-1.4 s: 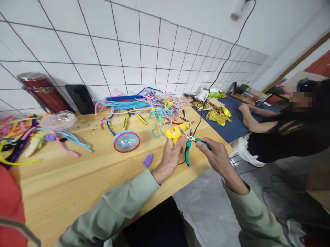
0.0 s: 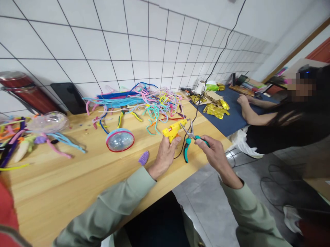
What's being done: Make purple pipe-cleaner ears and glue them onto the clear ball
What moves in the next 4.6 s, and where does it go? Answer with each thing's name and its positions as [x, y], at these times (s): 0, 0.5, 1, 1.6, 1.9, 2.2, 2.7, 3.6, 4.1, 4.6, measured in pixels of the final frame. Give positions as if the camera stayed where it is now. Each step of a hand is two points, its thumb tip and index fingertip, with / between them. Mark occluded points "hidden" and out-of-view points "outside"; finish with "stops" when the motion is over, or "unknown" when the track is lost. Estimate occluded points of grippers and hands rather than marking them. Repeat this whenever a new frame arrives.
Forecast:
teal-handled needle-nose pliers: [190, 137] [188, 138] [193, 133] [196, 139] [195, 140] [187, 142] [190, 139] stops
left hand: [178, 136]/[176, 136] [177, 136]/[174, 135] [177, 137]/[174, 137] [175, 140]/[171, 139] [176, 137]/[173, 140] [180, 137]/[177, 142] stops
right hand: [195, 140]/[198, 146] [194, 139]/[197, 146] [198, 138]/[199, 145] [201, 139]/[203, 147] [201, 142]/[202, 149] [193, 144]/[195, 150] [196, 142]/[198, 149] [197, 143]/[199, 150] stops

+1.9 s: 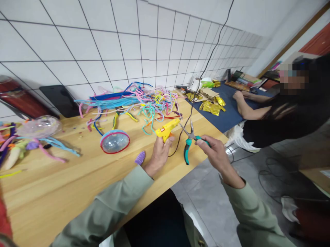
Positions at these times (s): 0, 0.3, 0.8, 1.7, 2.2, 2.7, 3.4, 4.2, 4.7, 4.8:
teal-handled needle-nose pliers: [191, 138] [183, 140] [186, 137] [187, 138] [185, 142] [186, 140] [186, 140] [182, 143] [185, 136] [183, 139]
right hand: [196, 140]/[198, 147] [189, 143]/[192, 148] [191, 140]/[194, 147] [192, 141]/[195, 148] [190, 144]/[193, 151] [191, 143]/[194, 149] [191, 144]/[194, 150] [189, 144]/[192, 150] [190, 140]/[193, 146] [190, 140]/[193, 146]

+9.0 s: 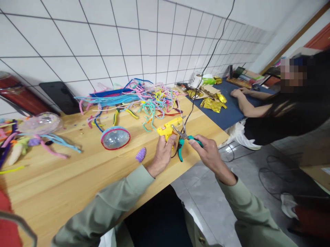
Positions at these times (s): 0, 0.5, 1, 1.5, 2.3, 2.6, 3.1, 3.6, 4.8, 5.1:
teal-handled needle-nose pliers: [184, 137] [187, 135] [187, 134] [191, 131] [192, 134] [192, 132] [194, 132] [188, 136] [193, 134] [190, 136]
left hand: [174, 134]/[173, 141] [174, 134]/[172, 141] [173, 134]/[171, 142] [172, 132]/[170, 140] [173, 130]/[171, 139] [172, 127]/[173, 140] [175, 128]/[168, 137] [176, 132]/[173, 140] [179, 134]/[176, 139] [179, 135]/[176, 137]
right hand: [189, 139]/[193, 145] [192, 138]/[197, 145] [194, 136]/[198, 144] [196, 134]/[198, 141] [197, 137]/[199, 143] [197, 136]/[200, 142] [200, 135]/[202, 142] [195, 137]/[198, 145] [199, 137]/[202, 145] [196, 141]/[196, 142]

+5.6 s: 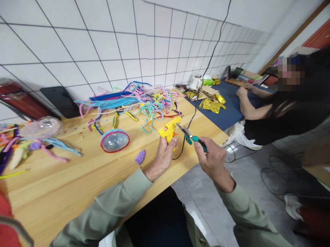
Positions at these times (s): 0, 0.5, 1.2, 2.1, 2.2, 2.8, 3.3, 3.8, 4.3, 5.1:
yellow hot glue gun: [169, 129] [169, 129] [170, 130] [172, 131] [171, 131] [170, 129] [171, 129] [170, 130] [176, 129] [186, 137]
teal-handled needle-nose pliers: [190, 137] [188, 138] [187, 138] [196, 133] [195, 134] [189, 138] [191, 136] [194, 135] [200, 133] [206, 141]
right hand: [195, 142]/[194, 141] [192, 144]/[192, 142] [191, 145]/[191, 143] [197, 139]/[198, 138] [197, 141]/[197, 140] [193, 144]/[194, 143] [193, 142]/[194, 142] [195, 142]/[196, 140] [207, 137]/[206, 140] [211, 147]/[211, 146]

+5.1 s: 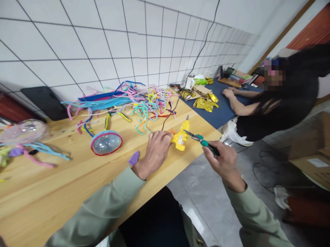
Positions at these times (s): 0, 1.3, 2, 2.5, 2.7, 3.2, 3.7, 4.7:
yellow hot glue gun: [180, 137] [179, 137] [170, 116] [167, 126] [166, 128] [167, 129] [166, 127] [218, 107]
teal-handled needle-nose pliers: [199, 139] [201, 133] [209, 138] [204, 137] [204, 137] [181, 144] [147, 149] [147, 149]
left hand: [168, 141]/[173, 137] [168, 141]/[171, 139] [176, 124]/[169, 121] [173, 122]/[172, 124] [173, 126]/[177, 130] [183, 158]/[176, 149] [149, 153]/[150, 165] [148, 155]/[149, 166]
right hand: [204, 146]/[204, 144] [204, 140]/[205, 140] [215, 144]/[213, 146] [211, 142]/[208, 144] [211, 143]/[208, 145] [189, 149]/[186, 153] [178, 128]/[172, 125] [211, 113]/[209, 113]

